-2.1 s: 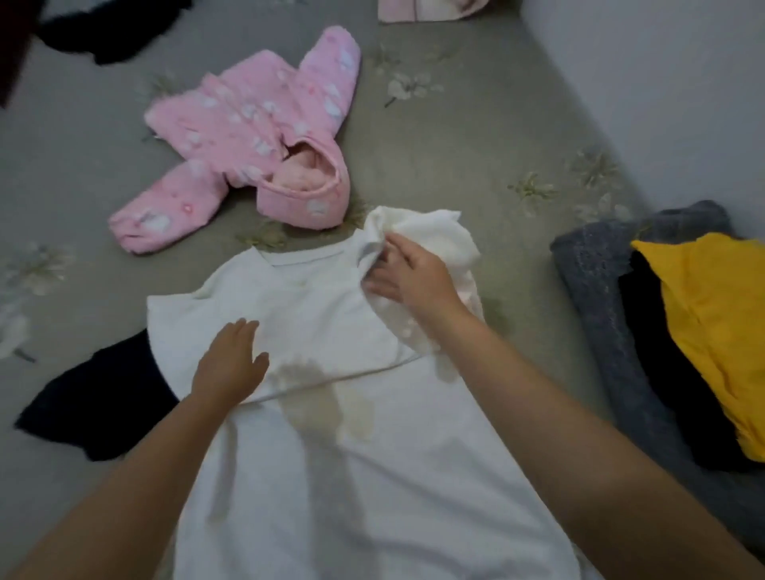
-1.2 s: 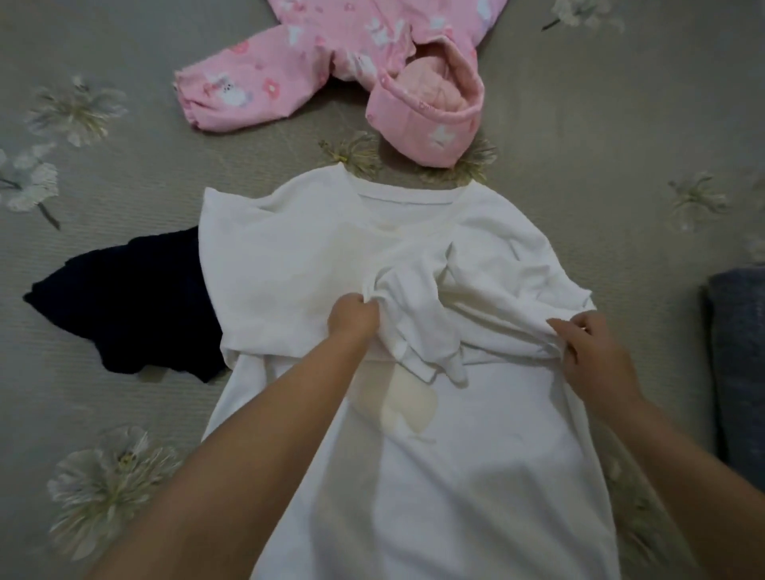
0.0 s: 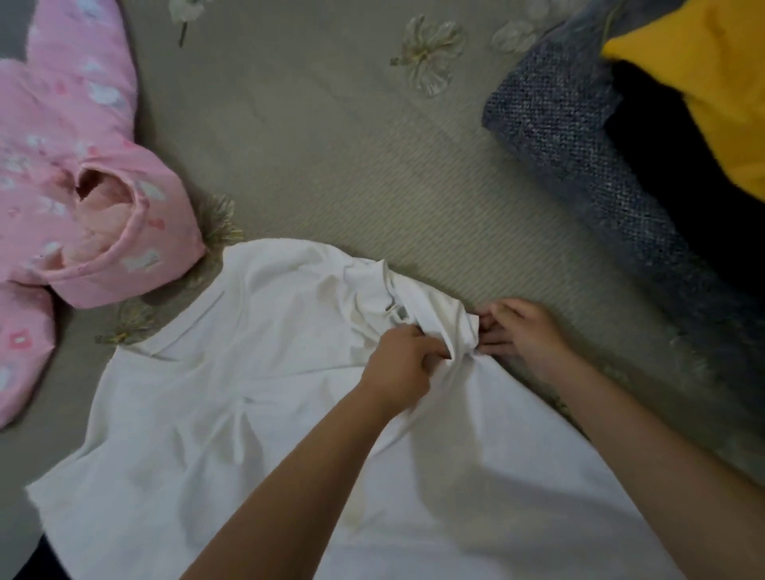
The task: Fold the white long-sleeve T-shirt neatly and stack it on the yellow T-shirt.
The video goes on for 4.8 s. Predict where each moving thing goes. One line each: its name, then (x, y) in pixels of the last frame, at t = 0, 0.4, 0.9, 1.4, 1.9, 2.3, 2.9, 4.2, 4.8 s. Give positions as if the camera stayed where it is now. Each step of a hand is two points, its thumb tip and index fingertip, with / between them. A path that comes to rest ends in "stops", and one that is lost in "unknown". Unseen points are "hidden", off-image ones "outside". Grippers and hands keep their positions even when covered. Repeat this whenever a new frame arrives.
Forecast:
white long-sleeve T-shirt: (353, 460) (369, 459) (375, 441) (373, 434) (373, 430) (346, 430) (314, 480) (284, 487) (290, 503)
left hand: (426, 358)/(447, 359) (414, 316)/(430, 319) (416, 259)/(426, 270) (413, 273)/(408, 293) (340, 167)/(337, 188) (354, 249)/(341, 238) (203, 456)/(178, 442) (180, 528)/(143, 496) (154, 579)/(139, 525)
right hand: (487, 307)/(479, 319) (486, 318)/(481, 325) (484, 307)/(480, 318) (489, 304)/(483, 309) (492, 305)/(475, 307) (474, 306)/(481, 294) (342, 340)/(333, 334) (272, 424)/(301, 390) (343, 432)/(338, 390)

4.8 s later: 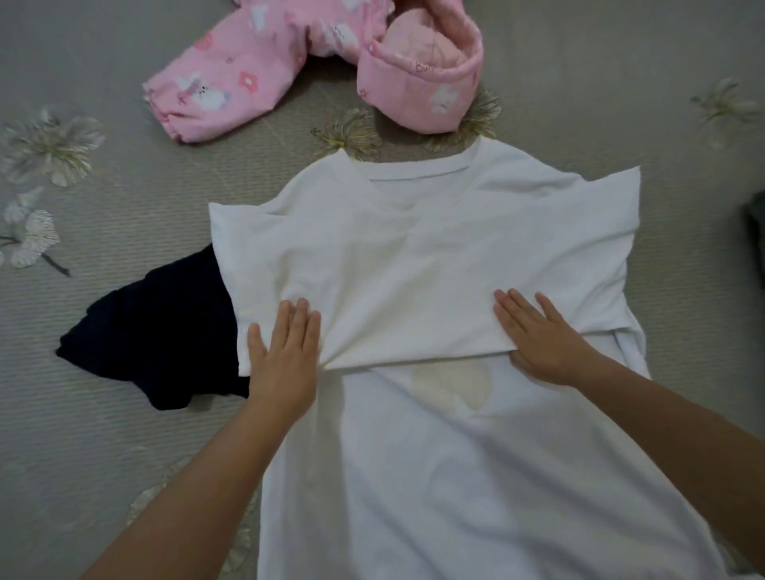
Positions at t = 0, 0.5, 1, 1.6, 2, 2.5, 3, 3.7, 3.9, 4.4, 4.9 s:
white long-sleeve T-shirt: (442, 365) (448, 386) (452, 379) (465, 415) (461, 410) (477, 459) (491, 555) (503, 359) (487, 339) (452, 334) (442, 326)
left hand: (303, 349)/(311, 299) (356, 368)/(323, 322) outside/(433, 579) outside/(425, 559) outside/(401, 560) outside outside (294, 198)/(298, 172) (331, 192)/(342, 148) (392, 296)/(373, 269) (435, 440)/(397, 402)
right hand: (506, 341)/(506, 310) (476, 392)/(482, 343) outside/(555, 574) (616, 579)/(568, 538) (601, 556)/(588, 525) outside outside (651, 237)/(614, 162) (625, 182)/(602, 145) (586, 324)/(591, 317) (674, 424)/(679, 461)

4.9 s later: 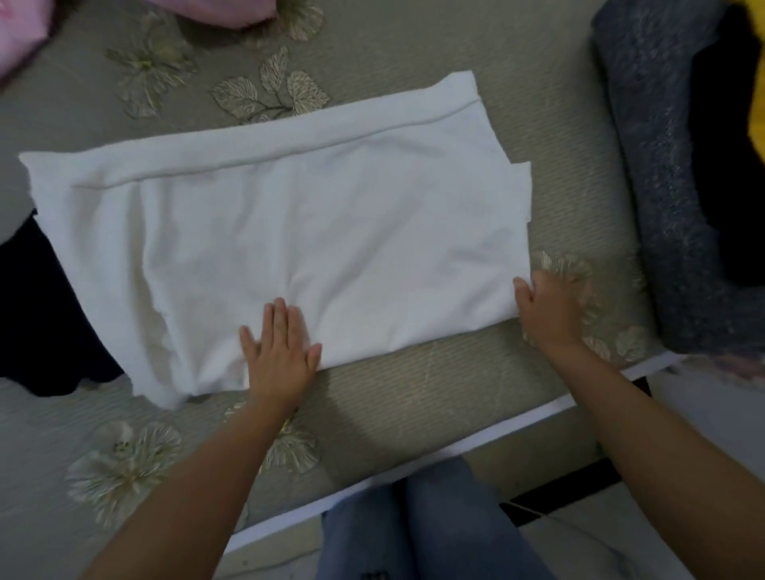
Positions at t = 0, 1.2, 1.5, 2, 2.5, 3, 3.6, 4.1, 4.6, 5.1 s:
white long-sleeve T-shirt: (299, 239) (326, 252) (331, 247) (309, 247) (393, 252) (471, 211) (399, 266) (379, 252) (387, 241) (460, 232)
left hand: (321, 345)/(292, 322) (82, 426)/(103, 430) (130, 416)/(111, 382) (404, 270)/(419, 244) (480, 176)/(515, 137) (545, 57)/(542, 47) (285, 268)/(290, 268) (243, 320)/(279, 274) (300, 300)/(331, 272) (377, 245)/(401, 224)
right hand: (516, 271)/(527, 301) (391, 327)/(380, 297) (394, 319)/(395, 294) (511, 278)/(534, 271) (500, 262)/(508, 271) (643, 180)/(647, 179) (403, 384)/(392, 371) (328, 411)/(375, 346) (372, 372)/(393, 324) (510, 326)/(522, 284)

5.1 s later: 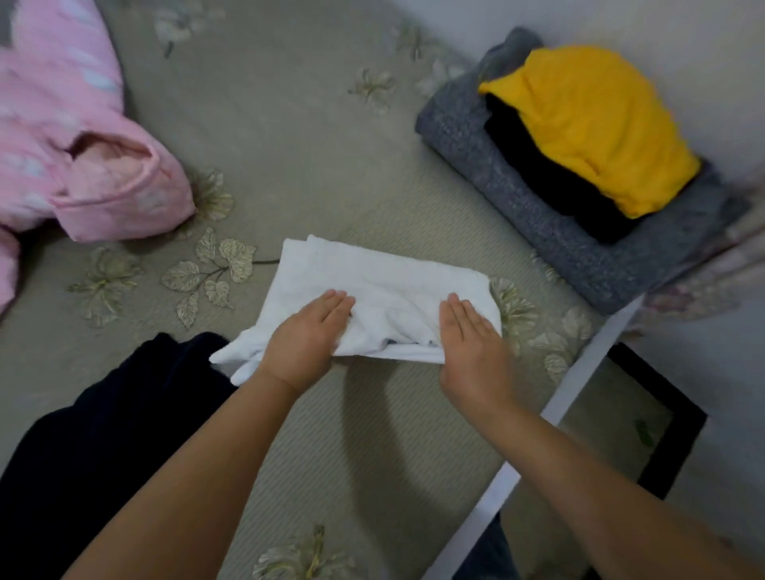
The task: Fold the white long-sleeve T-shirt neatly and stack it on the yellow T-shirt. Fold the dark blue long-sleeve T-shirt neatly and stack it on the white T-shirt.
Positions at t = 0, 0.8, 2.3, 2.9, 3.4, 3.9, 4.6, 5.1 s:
white long-sleeve T-shirt: (382, 299) outside hidden hidden hidden hidden hidden hidden
dark blue long-sleeve T-shirt: (108, 431) (108, 431) (108, 431) (99, 481) (147, 486) (222, 457) (219, 467) (260, 504)
left hand: (325, 336)/(338, 313) outside outside outside (131, 565)/(135, 552) (307, 525)/(252, 493) outside/(109, 549) outside
right hand: (454, 350)/(448, 316) outside (265, 485)/(282, 458) (113, 502)/(110, 470) (309, 442)/(322, 423) (349, 443)/(323, 403) (316, 463)/(278, 434) (336, 447)/(334, 457)

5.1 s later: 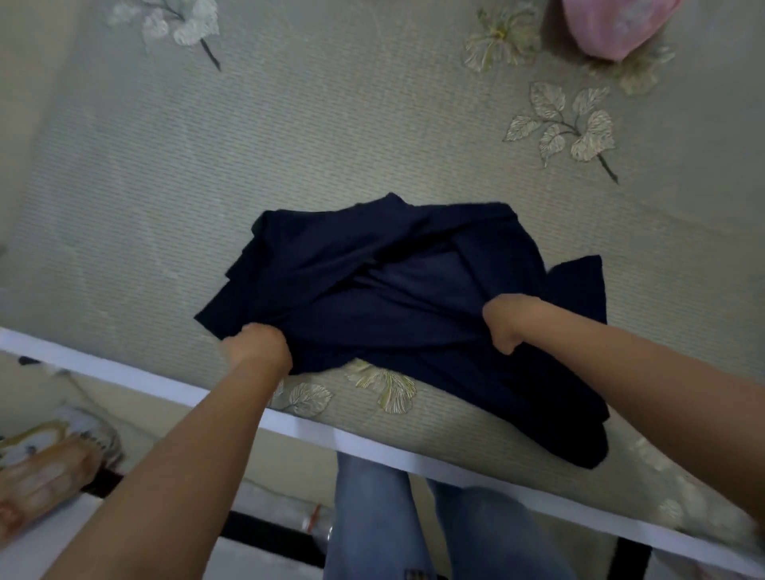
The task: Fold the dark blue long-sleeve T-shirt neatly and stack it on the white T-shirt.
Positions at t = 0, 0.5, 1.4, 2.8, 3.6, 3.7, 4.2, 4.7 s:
dark blue long-sleeve T-shirt: (412, 299) (402, 315) (379, 309) (548, 363) (567, 366) (562, 364) (543, 370) (527, 386)
left hand: (270, 350)/(259, 338) (320, 282)/(312, 269) (255, 302)/(244, 288) (472, 399)/(459, 389) (512, 363)/(514, 389) (523, 413)/(509, 421) (550, 452)/(531, 444) (578, 456)/(571, 453)
right hand: (507, 343)/(506, 346) (435, 247)/(433, 220) (346, 255)/(364, 228) (592, 426)/(592, 421) (599, 481)/(570, 452) (620, 469)/(592, 444) (607, 360)/(579, 342) (528, 338)/(507, 332)

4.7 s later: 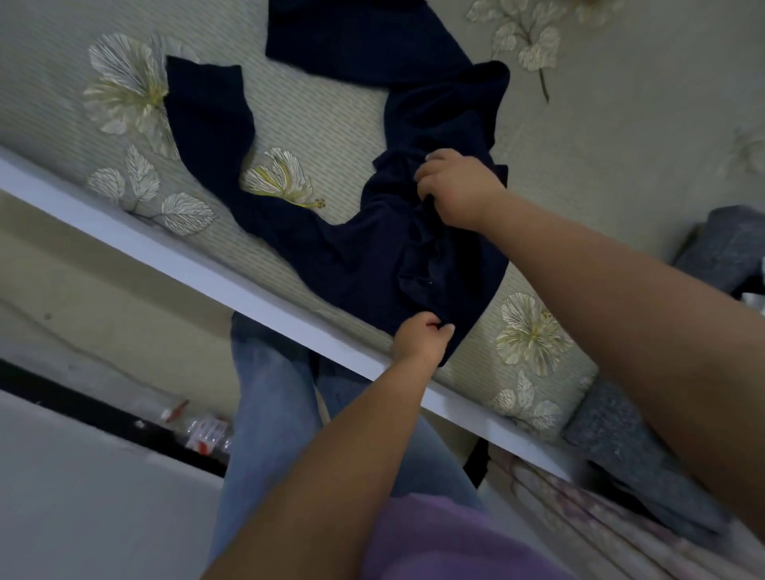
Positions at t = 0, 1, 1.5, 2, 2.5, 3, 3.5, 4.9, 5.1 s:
dark blue long-sleeve T-shirt: (418, 233) (545, 41) hidden hidden hidden hidden hidden (483, 144) (469, 148)
left hand: (447, 321)/(441, 325) outside unknown
right hand: (431, 194)/(415, 191) outside unknown

